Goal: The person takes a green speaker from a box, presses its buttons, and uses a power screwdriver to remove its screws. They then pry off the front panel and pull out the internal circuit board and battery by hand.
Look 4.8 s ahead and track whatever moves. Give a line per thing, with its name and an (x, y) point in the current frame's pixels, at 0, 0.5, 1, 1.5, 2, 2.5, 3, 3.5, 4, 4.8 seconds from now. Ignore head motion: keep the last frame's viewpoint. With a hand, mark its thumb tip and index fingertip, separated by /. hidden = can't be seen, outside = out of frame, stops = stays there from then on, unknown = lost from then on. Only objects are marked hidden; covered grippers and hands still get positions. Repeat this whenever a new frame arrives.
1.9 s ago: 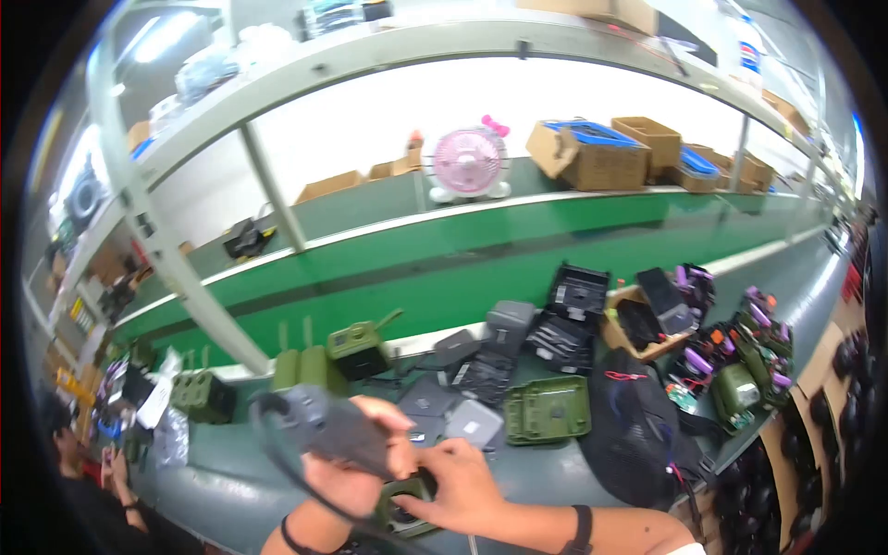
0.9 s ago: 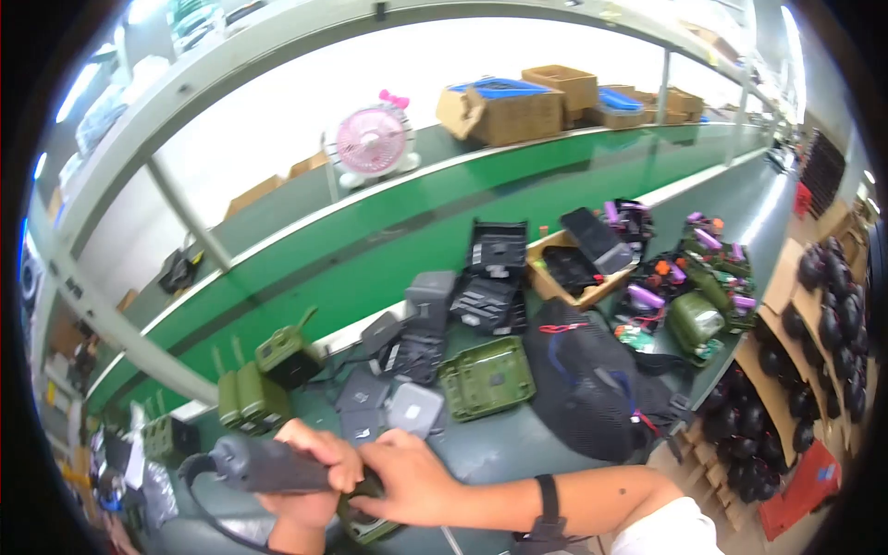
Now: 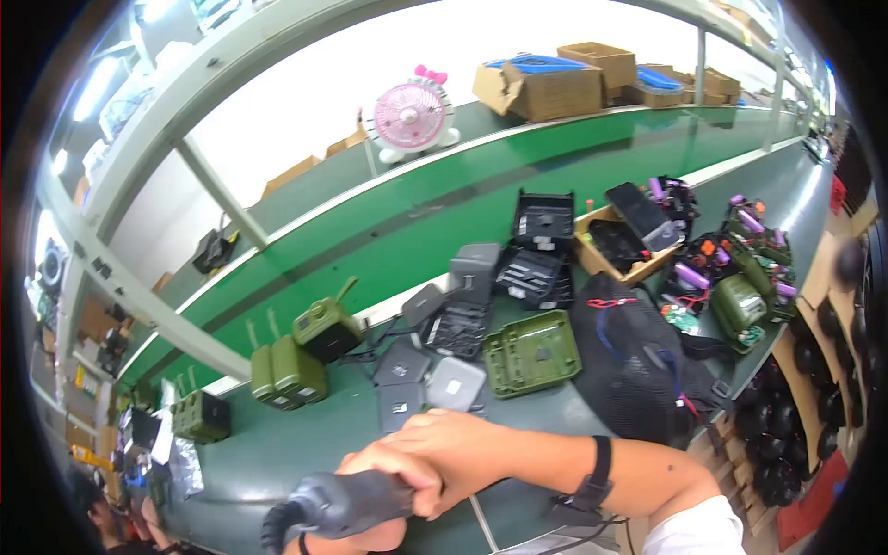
grey power screwdriver: (355, 501) (340, 502) (336, 511) (332, 519) (375, 541) (433, 512) (389, 514) (349, 513) stops
green speaker body with purple battery: (417, 489) (430, 489) (416, 488) (403, 487) (390, 486) (388, 429) (383, 456) (391, 440) (343, 416) (353, 425)
green speaker back shell: hidden hidden hidden hidden hidden hidden hidden (463, 424) (451, 434) (483, 473)
circuit board with green control panel: hidden hidden hidden hidden hidden hidden hidden hidden (363, 408) (380, 424)
left hand: (336, 505)/(415, 477) (311, 499)/(408, 487) (385, 500)/(410, 493) (392, 512)/(393, 498) outside/(357, 526) (405, 550)/(390, 508) (414, 498)/(357, 406) (414, 482)/(370, 395) (293, 416)/(343, 377) (298, 411)/(360, 390)
right hand: (439, 512)/(380, 462) (437, 510)/(380, 459) (433, 510)/(381, 464) (431, 509)/(379, 459) (427, 510)/(370, 448) (406, 479)/(386, 381) (408, 502)/(410, 371) (413, 483)/(413, 373) (433, 460)/(415, 366) (448, 410)/(454, 357)

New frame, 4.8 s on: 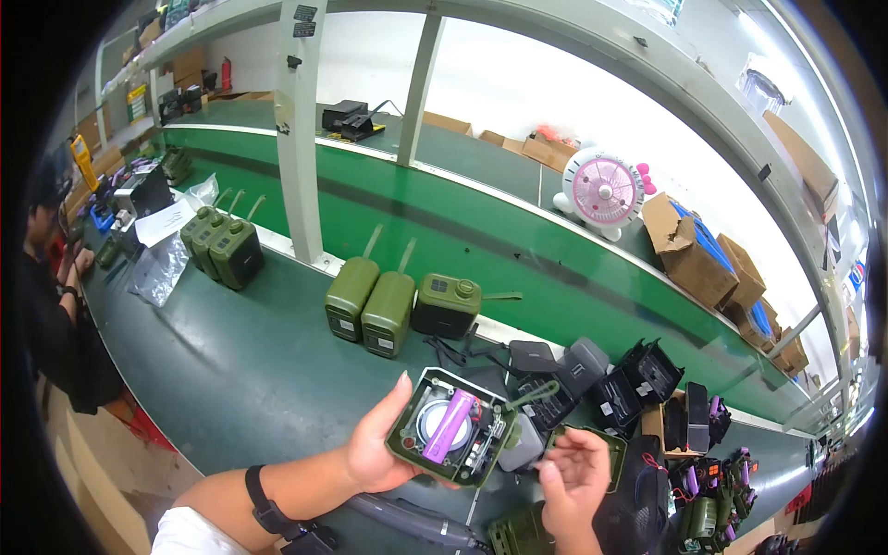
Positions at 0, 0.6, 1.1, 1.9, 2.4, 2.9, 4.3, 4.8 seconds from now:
green speaker body with purple battery: (448, 427) (503, 468) (532, 486) (555, 485) (529, 480) (536, 486) (469, 471) (459, 464)
circuit board with green control panel: (481, 447) (502, 500) (521, 531) (517, 547) (504, 515) (517, 535) (454, 500) (443, 512)
left hand: (401, 373)/(474, 400) (476, 504)/(480, 465) (480, 520)/(505, 517) (479, 541)/(499, 542) (479, 510)/(491, 477) (485, 535)/(494, 519) (434, 475)/(443, 467) (413, 511)/(413, 508)
right hand: (535, 470)/(564, 431) (556, 485)/(482, 452) (619, 491)/(524, 425) (597, 504)/(551, 428) (545, 538)/(525, 428) (551, 552)/(541, 423) (479, 501)/(488, 444) (469, 534)/(469, 477)

